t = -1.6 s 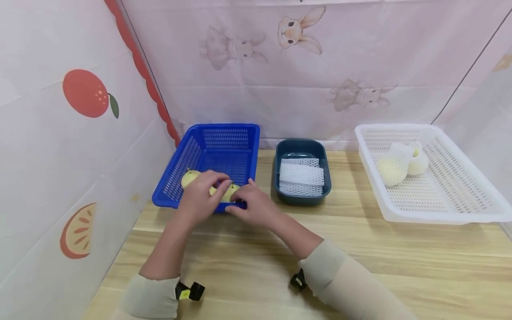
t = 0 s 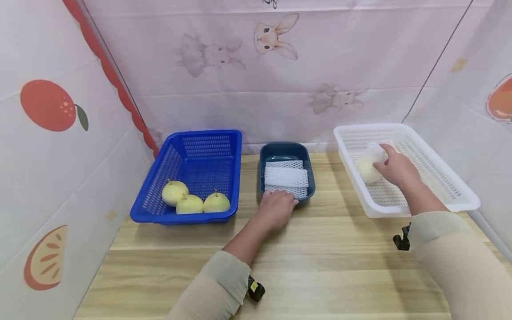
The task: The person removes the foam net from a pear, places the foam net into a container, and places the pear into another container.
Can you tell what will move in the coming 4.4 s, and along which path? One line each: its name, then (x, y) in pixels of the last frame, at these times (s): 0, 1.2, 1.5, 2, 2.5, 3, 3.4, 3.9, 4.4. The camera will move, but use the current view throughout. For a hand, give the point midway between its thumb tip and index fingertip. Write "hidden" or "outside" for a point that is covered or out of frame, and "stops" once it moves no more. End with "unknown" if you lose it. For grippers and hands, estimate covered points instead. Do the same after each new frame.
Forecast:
yellow pear: (369, 170) (371, 174) (378, 164) (338, 193) (300, 237) (295, 239) stops
white foam net: (371, 163) (373, 166) (382, 160) (341, 188) (299, 231) stops
left hand: (291, 203) (291, 202) (293, 198) (289, 200) (289, 217) (286, 221) (289, 221) (290, 220) (287, 228)
right hand: (372, 153) (379, 164) (388, 154) (346, 182) (299, 221) (293, 225) (292, 226) (285, 224) (294, 230)

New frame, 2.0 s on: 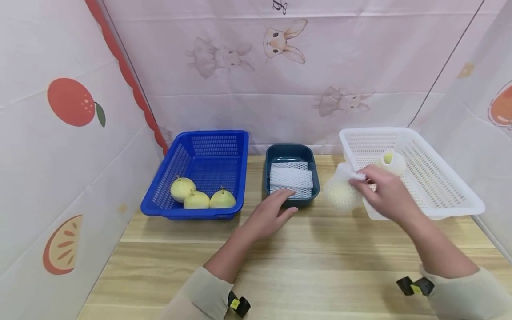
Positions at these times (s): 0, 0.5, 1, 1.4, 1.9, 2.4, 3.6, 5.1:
yellow pear: (342, 194) (303, 235) (298, 238) stops
white foam net: (344, 188) (302, 229) (298, 232) (298, 232) (300, 231) (300, 231) (301, 204) (291, 177)
left hand: (293, 200) (293, 215) (290, 220) (292, 220) (293, 219) (290, 226) (304, 202) (288, 186)
right hand: (350, 183) (303, 220) (296, 223) (295, 224) (288, 222) (297, 228) (289, 212) (300, 176)

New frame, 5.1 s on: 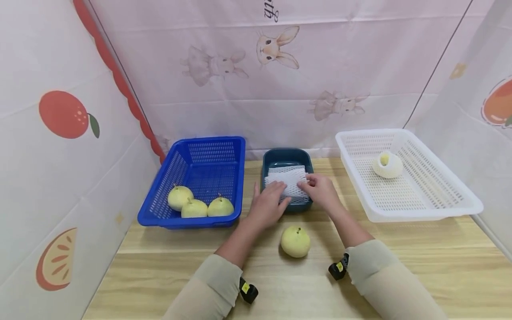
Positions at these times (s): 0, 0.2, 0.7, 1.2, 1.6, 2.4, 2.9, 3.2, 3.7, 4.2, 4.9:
yellow pear: (295, 242) (295, 242) (295, 242) (295, 242) (295, 242) (295, 242) (295, 242) (296, 241) (291, 227) (275, 209) (248, 189)
left hand: (285, 191) (288, 195) (287, 198) (288, 198) (288, 197) (286, 195) (293, 216) (300, 230) (290, 211) (275, 192) (250, 180)
right hand: (297, 180) (297, 176) (289, 191) (290, 193) (289, 194) (291, 191) (292, 189) (294, 188) (283, 192) (265, 204) (244, 187)

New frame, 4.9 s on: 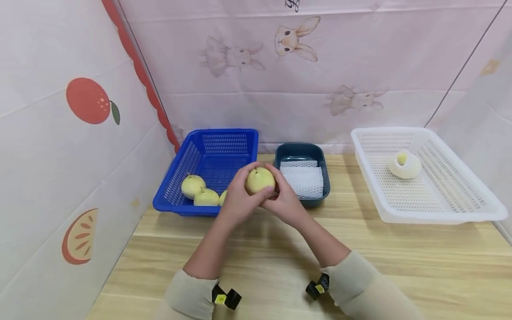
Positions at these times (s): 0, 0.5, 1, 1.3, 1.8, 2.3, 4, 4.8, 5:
yellow pear: (260, 182) (217, 163) (221, 181) stops
yellow pear: (404, 165) (404, 165) (404, 165) (404, 165) (404, 165) (404, 165) (400, 170) (400, 172) (398, 176)
left hand: (262, 173) (220, 154) (224, 171) (224, 176) (231, 165) (271, 167) (299, 202) stops
right hand: (256, 181) (230, 206) (232, 212) unknown

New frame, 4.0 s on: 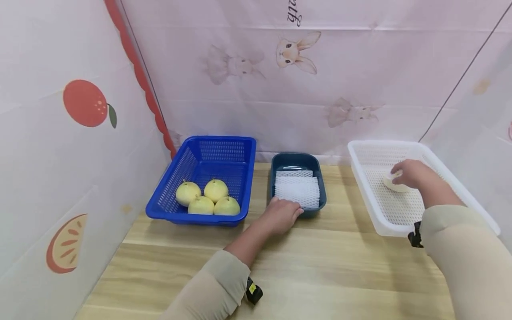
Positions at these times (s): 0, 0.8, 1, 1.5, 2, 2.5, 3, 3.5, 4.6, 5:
yellow pear: (395, 181) (396, 183) (394, 188) (386, 179) (319, 232) (301, 240) (301, 236) (299, 233) stops
white foam net: (395, 180) (396, 181) (395, 183) (388, 176) (320, 228) (302, 235) (301, 231) (299, 227) stops
left hand: (297, 211) (298, 211) (298, 211) (299, 208) (294, 212) (296, 227) (293, 228) (289, 227) stops
right hand: (390, 179) (392, 175) (399, 169) (395, 170) (321, 218) (295, 228) (299, 224) stops

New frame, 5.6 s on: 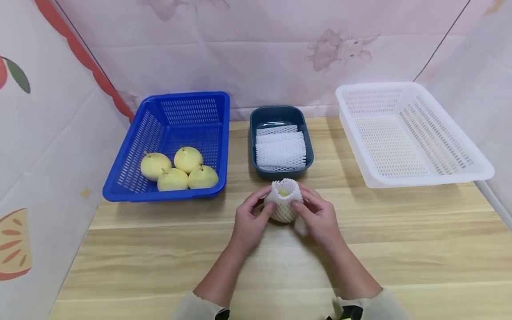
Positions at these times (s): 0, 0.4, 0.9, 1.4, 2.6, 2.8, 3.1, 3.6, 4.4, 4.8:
white foam net: (284, 199) (285, 196) (285, 194) (285, 194) (286, 189) (286, 188) (286, 188) (286, 186) (288, 184) (288, 181)
left hand: (271, 194) (272, 194) (270, 193) (270, 195) (270, 194) (271, 195) (271, 194) (274, 197) (273, 189) (274, 183)

